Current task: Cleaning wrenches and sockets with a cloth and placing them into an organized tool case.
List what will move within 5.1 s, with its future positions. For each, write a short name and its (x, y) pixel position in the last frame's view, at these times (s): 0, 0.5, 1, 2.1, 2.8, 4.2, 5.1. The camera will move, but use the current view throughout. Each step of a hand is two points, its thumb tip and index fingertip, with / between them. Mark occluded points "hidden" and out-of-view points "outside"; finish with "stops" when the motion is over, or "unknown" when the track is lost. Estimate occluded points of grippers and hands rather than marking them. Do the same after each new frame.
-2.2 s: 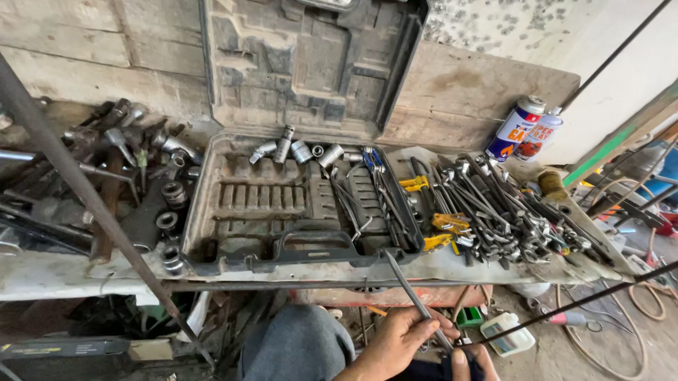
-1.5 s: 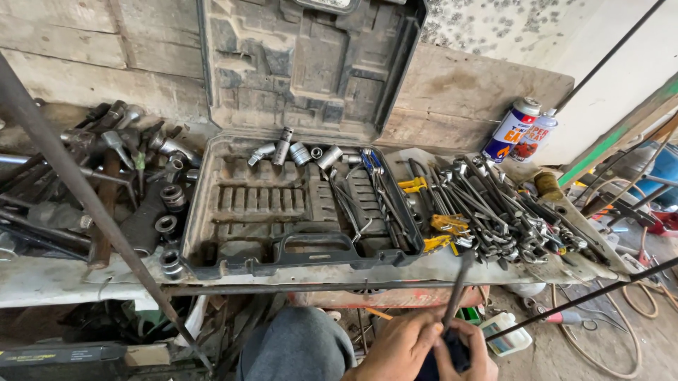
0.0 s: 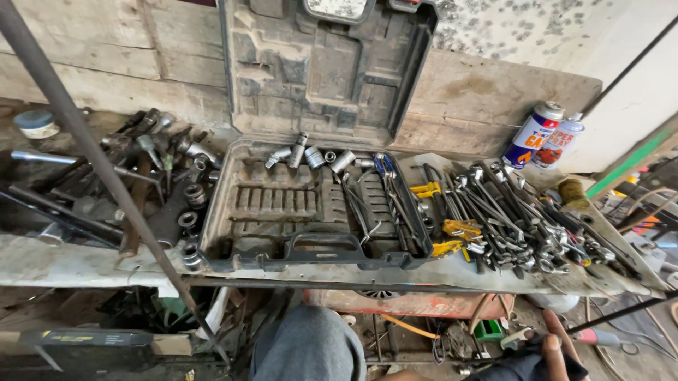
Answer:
dark blue cloth: (524, 366) hidden hidden outside (520, 284) (369, 208) (326, 241)
long dark steel socket wrench: hidden (300, 223) hidden (225, 213) (233, 210) stops

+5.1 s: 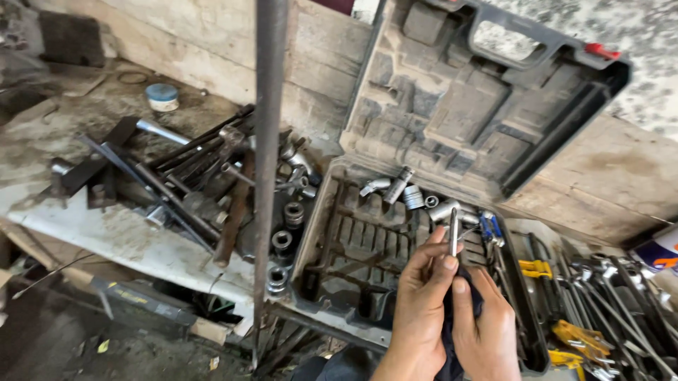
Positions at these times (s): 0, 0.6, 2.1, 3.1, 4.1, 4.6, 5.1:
dark blue cloth: (456, 323) (442, 309) outside (580, 360) (547, 347) outside (670, 378)
thin steel tool: (453, 235) (389, 245) (396, 250) stops
small steel wrench: hidden hidden outside (587, 305) hidden hidden hidden
left hand: (452, 262)/(453, 253) (402, 254)/(371, 231) (597, 368)/(588, 354) (552, 344)/(559, 366) (486, 279)/(481, 255) (541, 328)/(543, 321) (534, 324)/(537, 319)
right hand: (463, 279)/(464, 264) (435, 263)/(434, 253) (656, 341)/(655, 329) (591, 283)/(582, 291) (535, 283)/(551, 279) (668, 337)/outside (656, 329)/outside

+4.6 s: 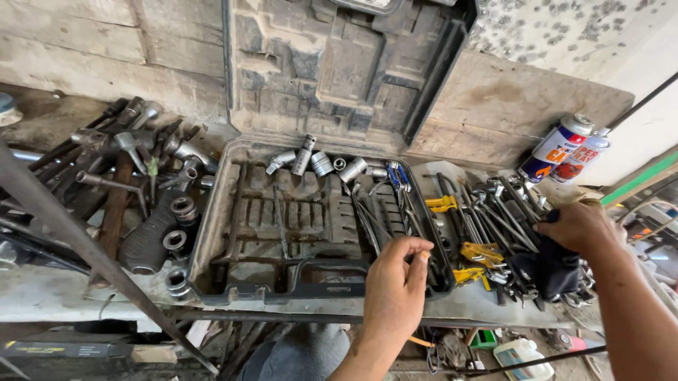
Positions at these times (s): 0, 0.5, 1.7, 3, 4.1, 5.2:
dark blue cloth: (553, 265) (543, 262) (521, 294) (478, 288) (271, 285) (530, 280)
long rusty steel bar: (519, 201) (520, 198) (543, 223) (523, 195) (253, 204) (249, 212)
left hand: (426, 255)/(428, 248) (419, 254)/(423, 249) (489, 306)/(475, 301) (458, 288)/(462, 270) (387, 263)/(389, 236) (458, 286)/(465, 268)
right hand: (537, 230)/(554, 221) (529, 226)/(551, 223) (539, 200)/(550, 188) (490, 207)/(498, 177) (259, 226)/(269, 216) (532, 249)/(547, 245)

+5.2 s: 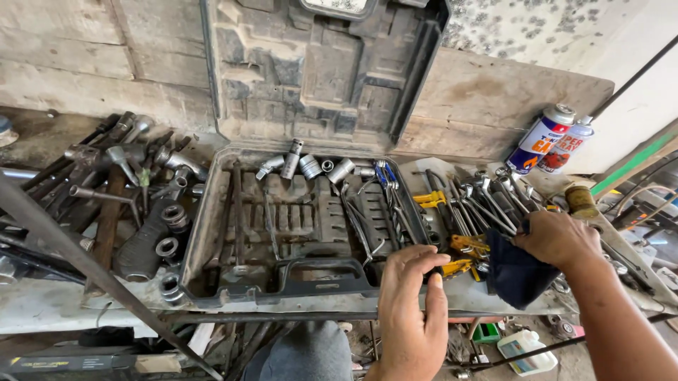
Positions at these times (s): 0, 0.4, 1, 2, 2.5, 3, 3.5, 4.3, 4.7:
dark blue cloth: (517, 270) (513, 271) (449, 337) (483, 199) (363, 210) (272, 245) (508, 165) (532, 230) (521, 231)
chrome ring wrench: hidden hidden (412, 239) (479, 231) (348, 223) (252, 216) (270, 226) stops
left hand: (436, 277)/(441, 259) (435, 273)/(440, 260) (432, 260)/(449, 254) (446, 279)/(454, 291) (388, 251)/(392, 239) (429, 277)/(438, 272) (434, 277)/(450, 279) (432, 274)/(446, 275) (430, 272)/(445, 273)
right hand: (517, 239)/(531, 235) (519, 241)/(527, 230) (458, 281)/(458, 275) (501, 180)/(486, 179) (375, 178)/(379, 181) (261, 217)/(270, 216) (524, 142)/(510, 142) (507, 224)/(523, 205) (514, 228)/(524, 206)

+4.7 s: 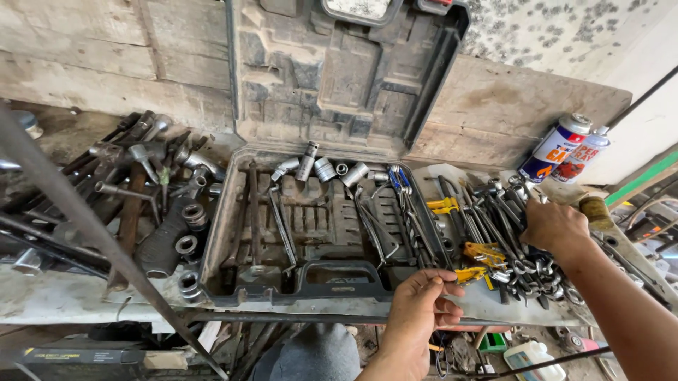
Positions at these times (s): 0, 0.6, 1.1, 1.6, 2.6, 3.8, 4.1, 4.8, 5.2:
dark blue cloth: (530, 239) (511, 246) (500, 221) (449, 223) (285, 221) (513, 219) (472, 248) (415, 232) (385, 226)
large chrome ring wrench: hidden (523, 216) (471, 222) (459, 205) (279, 232) (286, 218) stops
dull steel combination wrench: hidden hidden hidden hidden hidden (510, 212) (476, 220) (413, 208) hidden
left hand: (436, 278)/(451, 279) (473, 291)/(472, 285) (445, 269)/(444, 270) (434, 262)/(439, 266) (363, 262)/(354, 236) (452, 278)/(450, 261) (460, 274)/(452, 259) (409, 250)/(402, 223) (373, 235)/(355, 200)
right hand: (523, 236)/(533, 214) (513, 237)/(511, 219) (505, 199)/(524, 177) (465, 207)/(473, 200) (294, 213)/(303, 198) (502, 215)/(500, 204) (466, 228)/(462, 217) (414, 216)/(410, 210) (368, 211)/(362, 206)

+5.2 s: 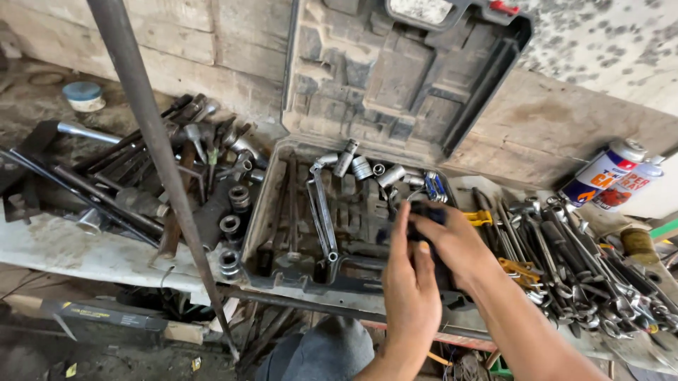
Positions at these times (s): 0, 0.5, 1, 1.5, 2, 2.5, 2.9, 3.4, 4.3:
dark blue cloth: (426, 235) (425, 237) (410, 243) (395, 249) (364, 240) (587, 222) (555, 231) (578, 239) (452, 256)
silver steel wrench: hidden hidden hidden hidden hidden hidden hidden (584, 213) (451, 215)
left hand: (419, 242)/(405, 206) (375, 238)/(360, 213) (345, 231)/(337, 212) (343, 229)/(337, 213) (308, 222)/(302, 209) (440, 262)/(442, 245) (480, 278)/(484, 266) (506, 298)/(499, 275) (439, 256)/(446, 266)
right hand: (411, 217)/(404, 212) (400, 229)/(409, 213) (375, 292)/(373, 268) (389, 230)/(397, 223) (354, 233)/(361, 226) (560, 211)/(582, 198) (555, 247)/(571, 227) (570, 226)/(587, 189) (448, 218)/(452, 214)

